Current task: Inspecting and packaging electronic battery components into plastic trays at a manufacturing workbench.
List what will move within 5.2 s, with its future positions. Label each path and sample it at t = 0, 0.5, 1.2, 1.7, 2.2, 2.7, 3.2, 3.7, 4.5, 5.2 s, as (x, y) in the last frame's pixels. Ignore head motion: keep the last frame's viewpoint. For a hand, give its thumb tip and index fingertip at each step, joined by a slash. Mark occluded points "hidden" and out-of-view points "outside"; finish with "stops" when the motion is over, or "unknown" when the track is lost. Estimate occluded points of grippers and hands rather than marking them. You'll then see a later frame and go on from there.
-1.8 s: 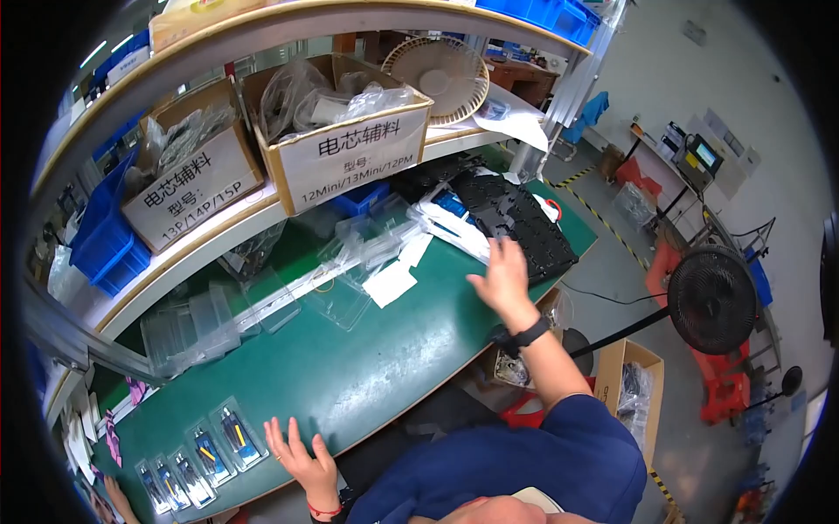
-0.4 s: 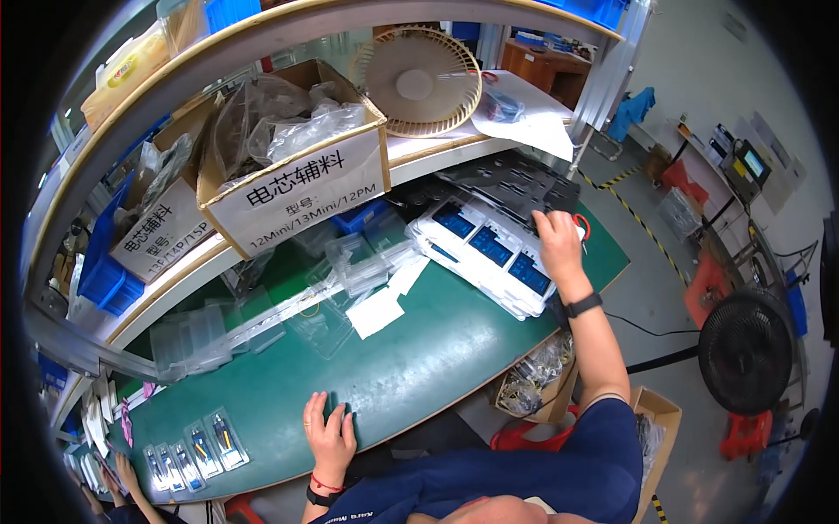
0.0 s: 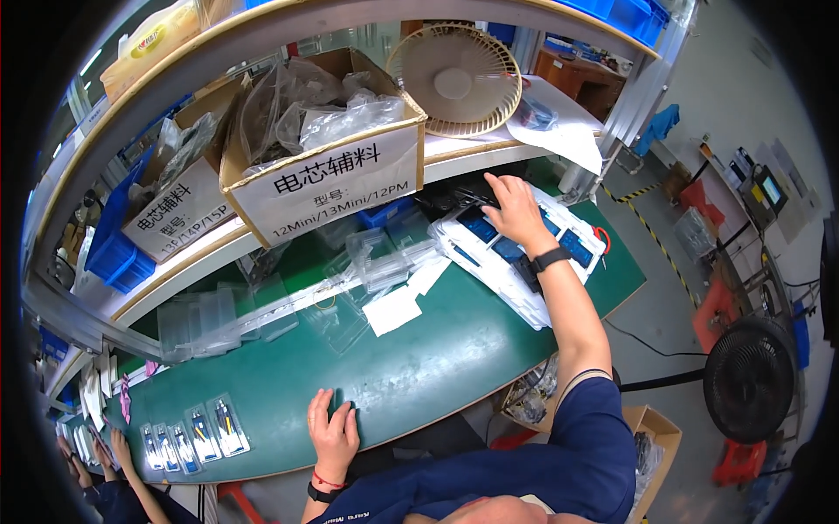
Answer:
white battery tray: (518, 246) (530, 249) (550, 279) (546, 285) (547, 285) (552, 275) stops
white label sheet: (392, 310) (392, 310) (392, 310) (392, 310) (392, 310) (392, 310) (407, 338) (278, 399) (251, 413) (250, 413)
left hand: (349, 416)/(346, 408) (372, 412)/(370, 404) (457, 344)/(463, 320) (466, 312)/(484, 293) (512, 372)/(528, 352) (414, 387)/(406, 351) (419, 415)/(411, 372) (324, 445)/(290, 418) (281, 447)/(261, 433) (281, 450)/(260, 436)
right hand: (486, 211)/(488, 176) (511, 297)/(509, 266) (584, 333)/(581, 325) (584, 334)/(581, 324) (596, 328)/(591, 318) (561, 363)/(556, 349) (474, 383)/(472, 374) (463, 371)/(459, 365) (375, 270)/(400, 255) (370, 311)/(379, 265)

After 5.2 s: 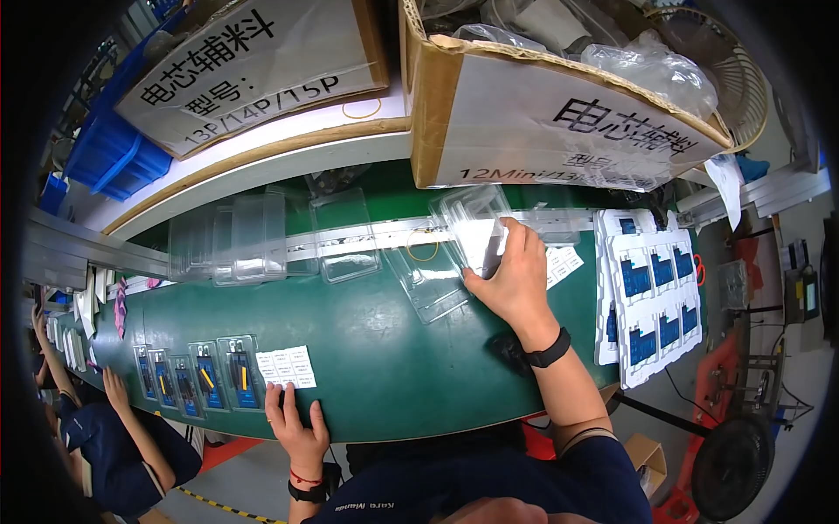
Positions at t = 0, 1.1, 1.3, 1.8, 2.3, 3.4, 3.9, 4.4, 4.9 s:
clear plastic tray: (480, 236) (494, 360) (494, 369) (417, 390) (417, 390) (428, 393) (346, 372) (334, 380) (302, 393)
clear plastic tray: hidden hidden hidden hidden hidden (422, 375) (342, 381) stops
clear plastic tray: hidden (471, 226) (471, 226) (471, 226) (471, 226) (471, 226) (471, 226) (472, 213) (490, 215)
clear plastic tray: hidden (518, 327) (567, 322) (504, 339) (516, 355) stops
clear plastic tray: hidden hidden hidden (512, 335) (558, 334) (571, 334) stops
left hand: (311, 406)/(289, 387) (436, 387)/(432, 367) (480, 405)/(498, 374) (409, 402)/(408, 394) (399, 407)/(400, 405) (429, 395)/(421, 387) (380, 382)/(367, 370) (422, 399)/(407, 367) (400, 399)/(379, 369)
right hand: (473, 271)/(506, 221) (500, 374)/(539, 334) (545, 360)/(583, 333) (499, 375)/(533, 342) (537, 369)/(572, 337) (437, 370)/(434, 374) (479, 354)/(491, 344) (475, 252)/(499, 201) (491, 261)/(515, 208)

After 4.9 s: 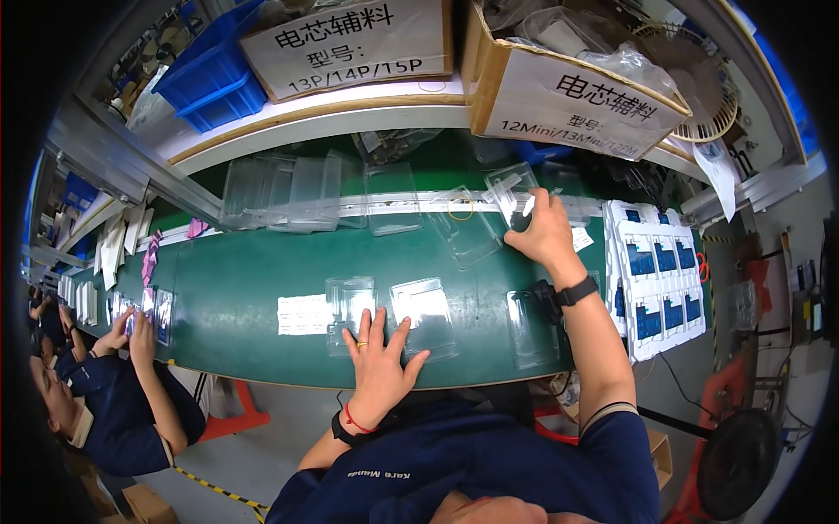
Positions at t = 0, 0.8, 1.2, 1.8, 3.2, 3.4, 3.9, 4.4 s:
white battery tray: (665, 286) (665, 286) (665, 286) (655, 283) (691, 328) (668, 310) (660, 286) (660, 286)
clear plastic tray: hidden (459, 324) (430, 320) (420, 317) stops
clear plastic tray: (514, 196) (465, 327) (490, 313) (474, 312) stops
blue battery: (648, 322) (648, 322) (648, 322) (648, 322) (648, 322) (648, 322) (682, 342) (678, 340)
left hand: (424, 355)/(407, 324) (430, 327)/(435, 332) (397, 323)/(401, 323) (417, 340)/(415, 330) (481, 349)/(479, 346) (477, 350)/(475, 349) (476, 353)/(473, 352) (466, 357)/(464, 355)
right hand: (513, 235)/(535, 192) (464, 368)/(485, 322) (476, 355)/(506, 326) (638, 334)/(665, 338) (691, 395)/(699, 378) (685, 365)/(689, 344) (670, 331)/(678, 330) (665, 322)/(680, 328)

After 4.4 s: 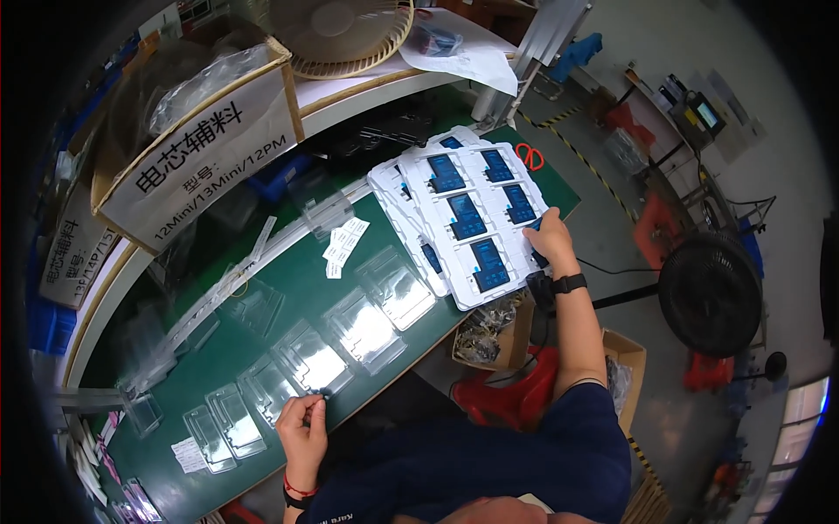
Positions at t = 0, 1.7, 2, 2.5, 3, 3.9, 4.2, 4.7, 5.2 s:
blue battery: (489, 265) (224, 438) (225, 443) (217, 436) stops
blue battery: (537, 244) (218, 422) (215, 423) (250, 408) (242, 415) stops
blue battery: (465, 216) (465, 216) (465, 216) (465, 216) (465, 216) (477, 210) (487, 195) (285, 380) (274, 391)
left hand: (320, 402)/(319, 401) (249, 451)/(232, 454) (251, 450)/(230, 455) (272, 440)/(267, 439) (263, 447)/(258, 446) (313, 416)/(299, 410) (307, 416)/(292, 412) (311, 416)/(301, 419) (303, 421)/(293, 421)
right hand: (522, 231)/(546, 225) (220, 420)/(209, 397) (224, 428)/(215, 391) (251, 386)/(241, 375) (267, 367)/(261, 343) (463, 198)/(485, 183) (480, 188)/(495, 189) (289, 369)/(282, 347) (351, 283)/(364, 265)

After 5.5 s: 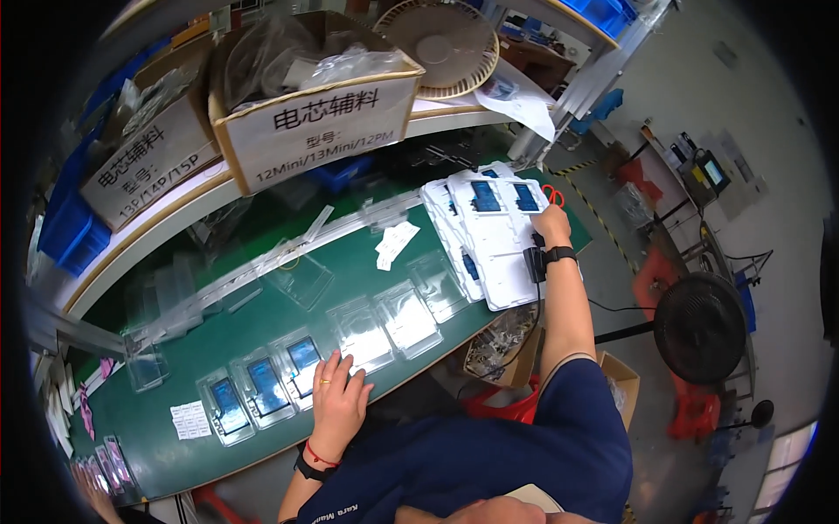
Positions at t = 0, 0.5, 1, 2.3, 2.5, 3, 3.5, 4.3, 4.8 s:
blue battery: (541, 236) (541, 231) (380, 305) (341, 341) stops
blue battery: (485, 196) (485, 196) (485, 196) (474, 195) (480, 197) (411, 315) (389, 319) stops
blue battery: (526, 196) (526, 196) (526, 196) (526, 196) (526, 196) (526, 196) (521, 198) (535, 193) (427, 292)
left hand: (367, 387)/(359, 376) (369, 379)/(366, 367) (357, 380)/(357, 371) (418, 366)/(415, 341) (420, 366)/(416, 342) (420, 358)/(413, 321) (416, 361)/(416, 335) (442, 359)/(441, 323) (425, 365)/(421, 330)
right hand: (538, 221)/(543, 217) (534, 225)/(548, 217) (392, 290)/(388, 267) (470, 195)/(485, 189) (476, 196)/(491, 188) (413, 315)/(414, 288) (517, 189)/(531, 189) (533, 186)/(544, 185) (432, 291)/(438, 275)

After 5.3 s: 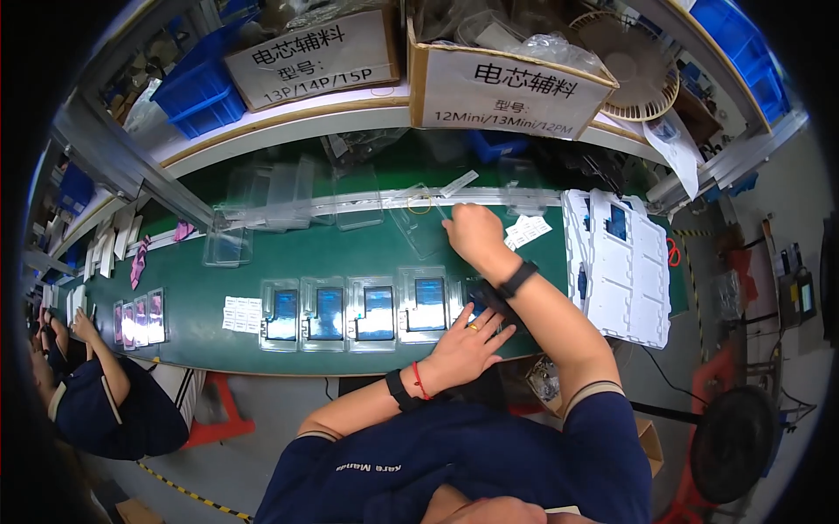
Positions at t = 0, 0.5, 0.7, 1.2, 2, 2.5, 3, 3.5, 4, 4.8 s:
clear plastic tray: (425, 225) (475, 199) (493, 190) (499, 287) (574, 296) (555, 286) (545, 292) stops
blue battery: (616, 223) (616, 223) (616, 223) (616, 223) (616, 223) (616, 223) (614, 224) (624, 224) (554, 294) (552, 297)
right hand: (445, 227)/(458, 223) (498, 199)/(501, 201) (511, 186)/(515, 188) (521, 299)/(531, 302) (594, 292)/(598, 297) (566, 292)/(571, 297) (609, 213)/(623, 213) (622, 215)/(634, 217) (550, 291)/(558, 279) (587, 47)/(571, 39)

